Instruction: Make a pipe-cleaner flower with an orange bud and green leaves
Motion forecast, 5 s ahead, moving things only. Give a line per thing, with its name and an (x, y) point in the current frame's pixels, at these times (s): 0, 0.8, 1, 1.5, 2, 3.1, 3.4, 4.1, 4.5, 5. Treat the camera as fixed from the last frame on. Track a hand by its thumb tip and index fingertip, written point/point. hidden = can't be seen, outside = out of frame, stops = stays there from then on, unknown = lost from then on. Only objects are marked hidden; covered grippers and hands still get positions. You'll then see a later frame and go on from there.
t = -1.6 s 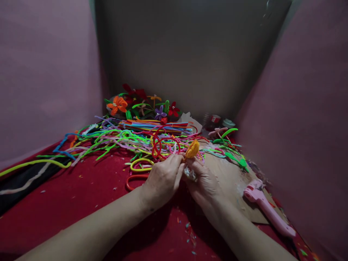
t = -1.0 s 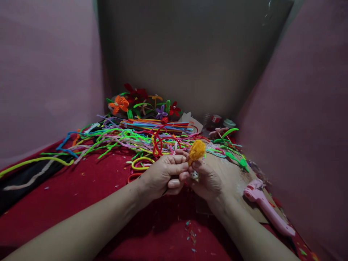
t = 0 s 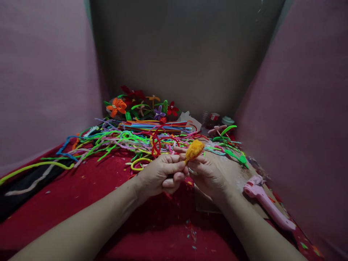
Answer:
left hand: (187, 163)/(187, 171) (187, 159)/(188, 168) (188, 162)/(188, 172) (186, 159)/(186, 169) (187, 162)/(183, 171) (187, 162)/(181, 173) (186, 165)/(187, 175) (188, 159)/(185, 168) (187, 167)/(186, 172) (186, 156)/(185, 146)
right hand: (188, 165)/(183, 157) (189, 158)/(184, 153) stops

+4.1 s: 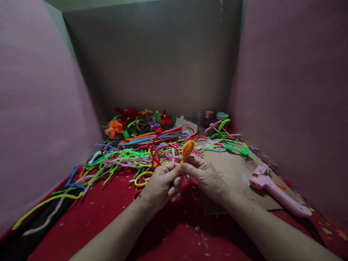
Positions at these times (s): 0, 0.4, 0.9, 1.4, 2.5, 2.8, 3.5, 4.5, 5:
orange pipe-cleaner bud with stem: (187, 152) (188, 153) (185, 157) (176, 166) (177, 170) (176, 164) (175, 166) (175, 171) (179, 163)
left hand: (182, 166)/(182, 174) (182, 174)/(181, 179) (178, 163)/(177, 153) (177, 174)/(172, 164) (177, 172)/(176, 174) (176, 165)/(177, 160) (179, 173)/(173, 165) (179, 168)/(177, 163) (165, 150)/(169, 147)
right hand: (182, 165)/(175, 160) (182, 167)/(175, 163) (182, 166)/(174, 166) (178, 173)/(171, 178) (178, 174)/(175, 182) (178, 173)/(174, 180) (174, 178)/(174, 187) (176, 178)/(173, 184) (180, 180)/(174, 185)

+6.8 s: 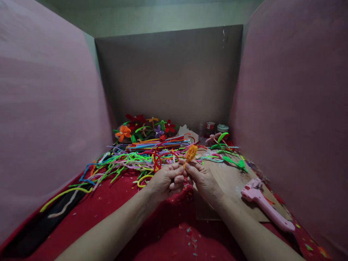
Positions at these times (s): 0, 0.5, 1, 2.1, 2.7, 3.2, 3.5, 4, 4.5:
left hand: (185, 168)/(186, 170) (182, 170)/(183, 172) (180, 166)/(180, 174) (180, 168)/(181, 175) (180, 174)/(182, 178) (181, 171)/(182, 179) (181, 174)/(184, 177) (182, 171)/(181, 179) (180, 167)/(182, 179)
right hand: (185, 166)/(179, 162) (182, 160)/(180, 166) (180, 168)/(175, 166) (180, 168)/(176, 166) (181, 168)/(179, 168) (181, 167)/(178, 166) (180, 169)/(177, 167) (181, 169)/(179, 171) (184, 167)/(182, 166)

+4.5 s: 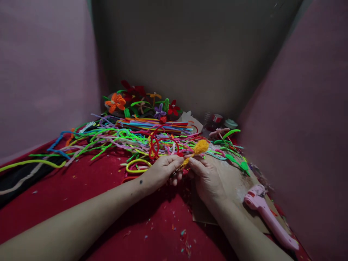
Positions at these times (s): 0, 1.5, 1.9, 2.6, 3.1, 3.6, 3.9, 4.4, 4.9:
left hand: (185, 159)/(183, 172) (186, 163)/(182, 171) (187, 165)/(186, 173) (187, 165)/(185, 174) (184, 167)/(184, 172) (184, 168)/(181, 177) (186, 164)/(183, 175) (186, 166)/(185, 175) (184, 167)/(187, 173)
right hand: (190, 160)/(187, 158) (187, 161)/(184, 168) (188, 160)/(183, 160) (186, 161)/(183, 163) (187, 162)/(182, 164) (186, 162)/(182, 164) (187, 160)/(183, 172) (188, 161)/(183, 169) (186, 162)/(178, 159)

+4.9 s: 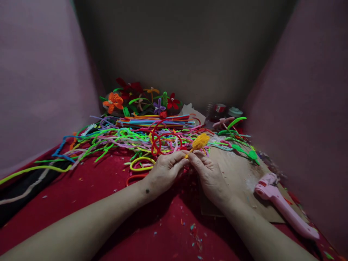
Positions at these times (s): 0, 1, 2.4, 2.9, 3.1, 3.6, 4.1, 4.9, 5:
right hand: (189, 155)/(181, 153) (192, 154)/(185, 164) (193, 152)/(189, 153) (192, 153)/(187, 156) (191, 154)/(187, 157) (193, 154)/(192, 163) (191, 154)/(191, 166) (192, 155)/(187, 158) (192, 155)/(186, 152)

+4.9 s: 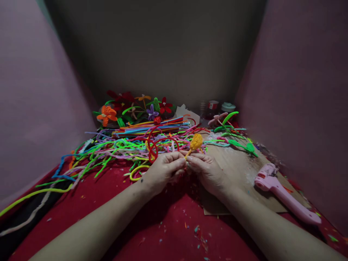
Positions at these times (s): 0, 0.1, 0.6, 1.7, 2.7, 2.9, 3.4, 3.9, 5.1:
left hand: (187, 159)/(186, 167) (186, 159)/(184, 167) (185, 166)/(185, 168) (187, 161)/(186, 169) (191, 164)/(186, 173) (191, 166)/(187, 172) (188, 165)/(187, 173) (189, 160)/(188, 169) (188, 160)/(187, 169)

